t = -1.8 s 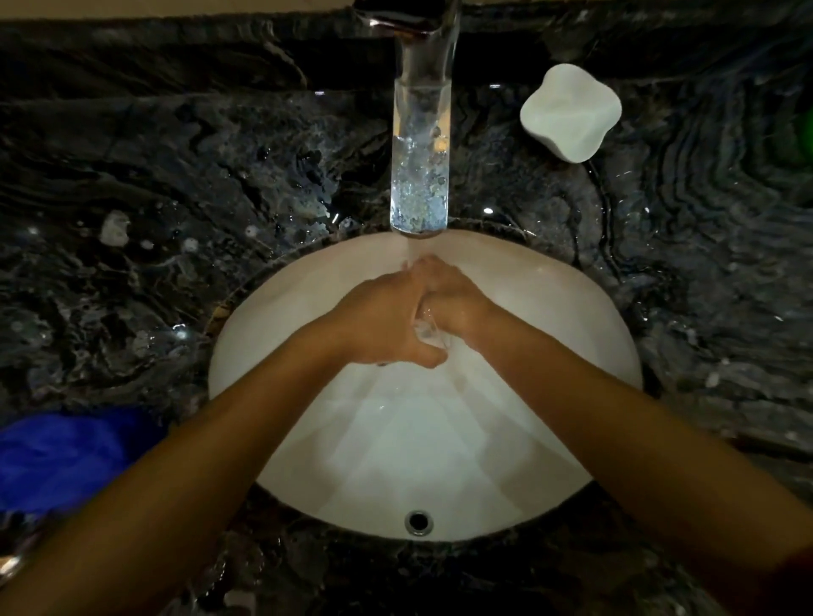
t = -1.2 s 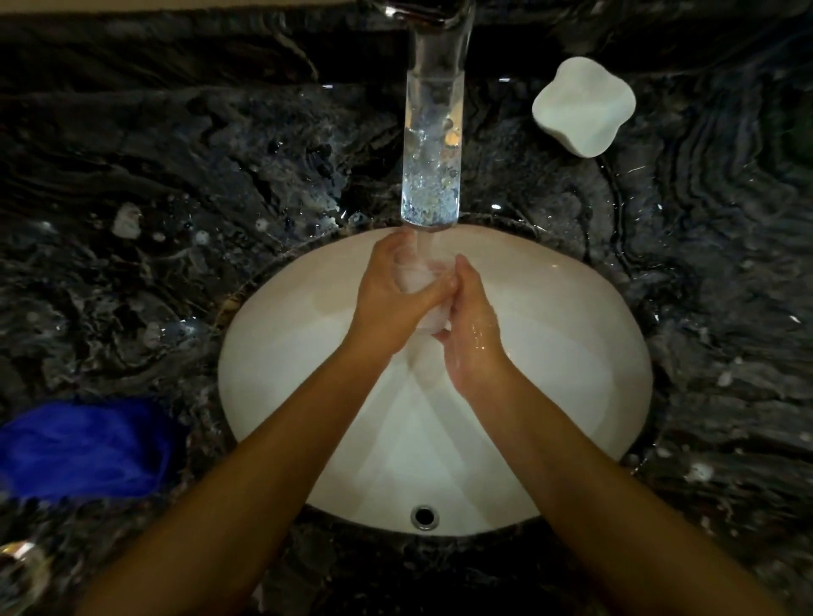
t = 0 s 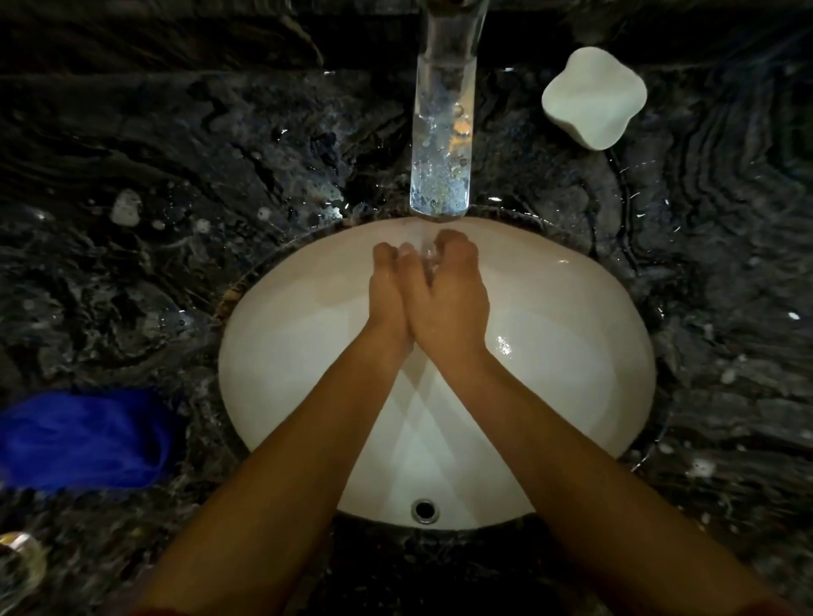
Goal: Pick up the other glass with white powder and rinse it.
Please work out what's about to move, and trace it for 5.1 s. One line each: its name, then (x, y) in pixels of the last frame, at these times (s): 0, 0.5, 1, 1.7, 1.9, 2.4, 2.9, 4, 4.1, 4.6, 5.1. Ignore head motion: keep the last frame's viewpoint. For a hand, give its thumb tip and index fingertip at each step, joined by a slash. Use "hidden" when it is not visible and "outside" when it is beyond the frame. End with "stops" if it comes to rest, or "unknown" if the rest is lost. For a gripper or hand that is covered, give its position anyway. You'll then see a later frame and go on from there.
clear drinking glass: (422, 259) (411, 253) (442, 294) (441, 278) (427, 274) (408, 298) (420, 257) (431, 281) (435, 291) (413, 275) (409, 278)
left hand: (399, 249)/(427, 266) (389, 249)/(416, 261) (436, 243)/(444, 262) (445, 252)/(452, 230) (419, 242)/(424, 240) (403, 265)/(431, 272) (405, 255)/(421, 258) (447, 272)/(416, 228) (444, 273)/(425, 244) (414, 243)/(432, 264) (403, 254)/(430, 264)
right hand: (405, 246)/(426, 240) (400, 248)/(415, 237) (427, 228)/(414, 269) (474, 226)/(448, 244) (456, 227)/(432, 247) (395, 264)/(389, 265) (429, 244)/(451, 231) (431, 250)/(413, 290) (426, 258)/(416, 292) (401, 258)/(402, 241) (414, 228)/(425, 236)

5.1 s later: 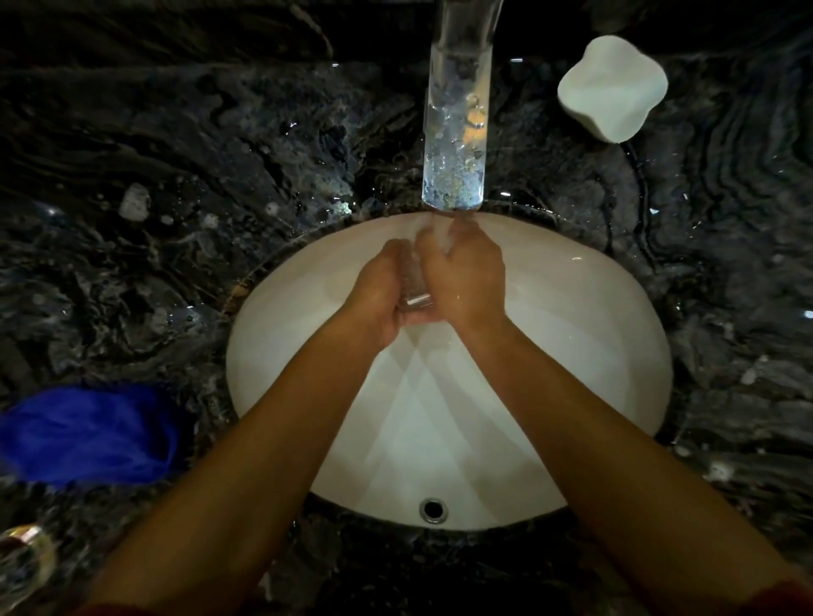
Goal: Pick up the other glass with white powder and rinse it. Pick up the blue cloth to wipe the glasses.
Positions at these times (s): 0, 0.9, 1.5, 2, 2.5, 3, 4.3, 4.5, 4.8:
clear drinking glass: (418, 273) (462, 283) (426, 265) (410, 271) (425, 267) (429, 267) (313, 282) (261, 319) (115, 459)
left hand: (412, 248)/(440, 259) (466, 232)/(450, 219) (427, 223)/(440, 240) (396, 241)/(439, 261) (398, 236)/(418, 254) (421, 226)/(432, 249) (233, 242)/(345, 232) (185, 262)/(334, 250) outside/(210, 303)
right hand: (423, 221)/(434, 230) (451, 237)/(433, 259) (433, 245)/(424, 237) (404, 225)/(400, 233) (450, 235)/(449, 239) (419, 290)/(416, 282) (347, 316)/(335, 188) (275, 325)/(263, 280) (15, 386)/(183, 216)

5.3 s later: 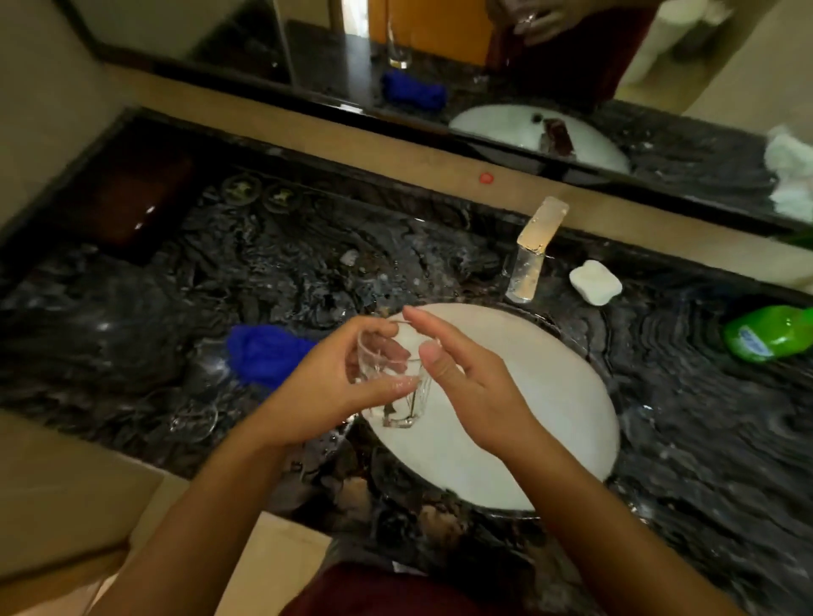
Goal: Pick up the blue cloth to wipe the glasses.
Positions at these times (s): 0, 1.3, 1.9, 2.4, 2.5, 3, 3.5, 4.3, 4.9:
clear drinking glass: (393, 375) (89, 506) (75, 493) (131, 440) (178, 422) (507, 398) (671, 443) (689, 452) (696, 480)
blue cloth: (268, 354) (268, 354) (266, 355) (282, 366) (326, 384) (576, 447) (714, 467) (740, 463) (745, 455)
left hand: (413, 383)/(400, 331) (114, 516)/(75, 473) (110, 510)/(67, 460) (105, 440)/(134, 379) (144, 415)/(183, 364) (497, 368)/(512, 373) (720, 433)/(660, 405) (689, 405)/(687, 441) (680, 377)/(748, 442)
right hand: (421, 340)/(404, 305) (340, 447)/(339, 407) (293, 374)/(288, 351) (297, 325)/(283, 344) (357, 341)/(331, 352) (621, 441)/(575, 389) (680, 471)/(695, 417) (697, 471)/(739, 412) (784, 474)/(767, 429)

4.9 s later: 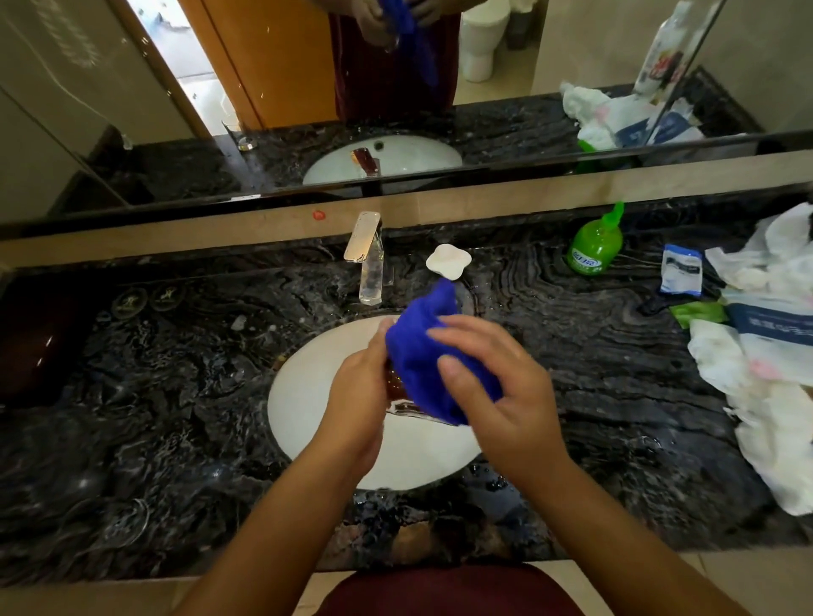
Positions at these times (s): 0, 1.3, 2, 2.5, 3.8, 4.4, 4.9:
clear drinking glass: (409, 387) hidden (409, 352) hidden (416, 366) (384, 384) (381, 369)
blue cloth: (432, 356) (421, 362) (445, 402) (400, 366) (463, 382) (391, 392) (393, 377)
left hand: (394, 318)/(443, 345) (340, 317)/(427, 333) (349, 308)/(409, 319) (341, 312)/(425, 333) (381, 341)/(416, 335) (368, 386)/(396, 389) (365, 375)/(395, 372)
right hand: (448, 358)/(431, 331) (399, 397)/(389, 364) (453, 341)/(447, 322) (396, 365)/(391, 347) (426, 328)/(412, 319) (393, 385)/(420, 371) (391, 389)/(404, 359)

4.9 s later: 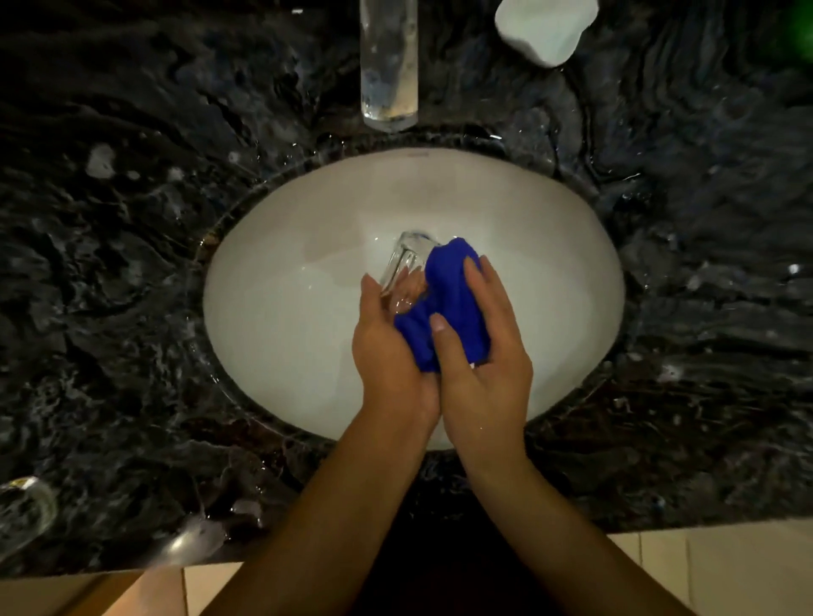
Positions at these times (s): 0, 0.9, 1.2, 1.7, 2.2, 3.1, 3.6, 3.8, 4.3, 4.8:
clear drinking glass: (414, 276) (472, 286) (433, 209) (390, 203) (403, 109) (455, 189) (525, 333) (501, 291) (503, 288) (442, 273)
blue cloth: (450, 307) (458, 252) (494, 288) (461, 193) (474, 120) (525, 240) (507, 235) (527, 246) (545, 223) (572, 237)
left hand: (380, 282)/(434, 274) (393, 223)/(457, 229) (358, 188)/(430, 180) (333, 132)/(454, 131) (346, 106)/(472, 90) (423, 139)/(459, 130) (499, 251)/(554, 280) (470, 204)/(506, 253) (448, 194)/(457, 221) (390, 211)/(439, 235)
right hand: (440, 320)/(470, 265) (473, 192)/(450, 200) (482, 242)/(467, 206) (451, 205)/(420, 145) (499, 31)/outside (532, 202)/(500, 188) (497, 221)/(488, 186) (517, 197)/(455, 215) (553, 194)/(542, 211) (612, 172)/(604, 153)

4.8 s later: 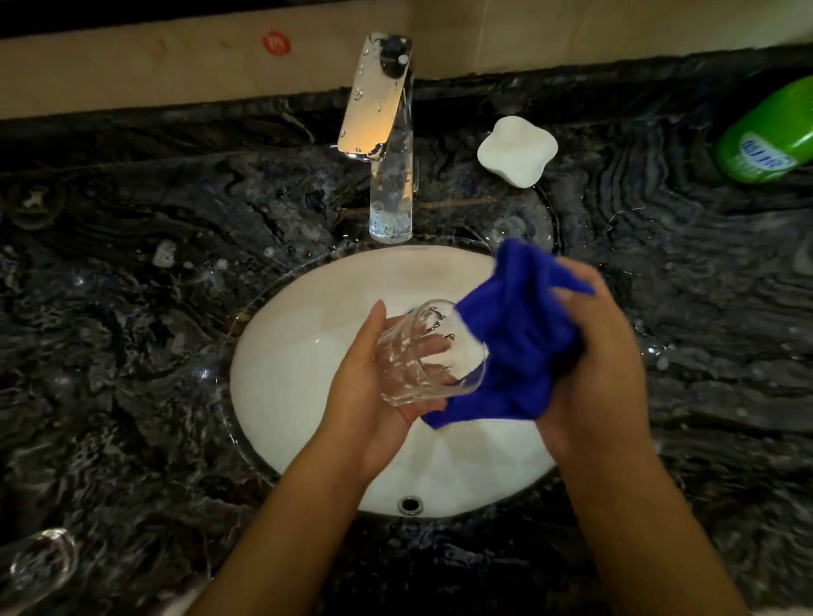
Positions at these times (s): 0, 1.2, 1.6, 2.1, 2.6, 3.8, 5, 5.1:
clear drinking glass: (431, 353) (420, 378) (403, 343) (417, 393) (414, 380) (431, 346) (421, 352) (422, 357)
blue cloth: (518, 337) (454, 430) (475, 413) (405, 381) (454, 459) (470, 432) (461, 411) (448, 407)
left hand: (388, 305)/(430, 320) (401, 318)/(421, 336) (380, 296)/(400, 298) (412, 329)/(427, 347) (386, 321)/(409, 333) (407, 284)/(427, 306) (398, 303)/(418, 296) (396, 294)/(420, 299)
right hand: (542, 292)/(537, 278) (425, 397)/(390, 348) (453, 354)/(414, 333) (443, 436)/(380, 401) (420, 393)/(392, 366) (469, 359)/(446, 328) (433, 370)/(404, 355) (425, 366)/(398, 338)

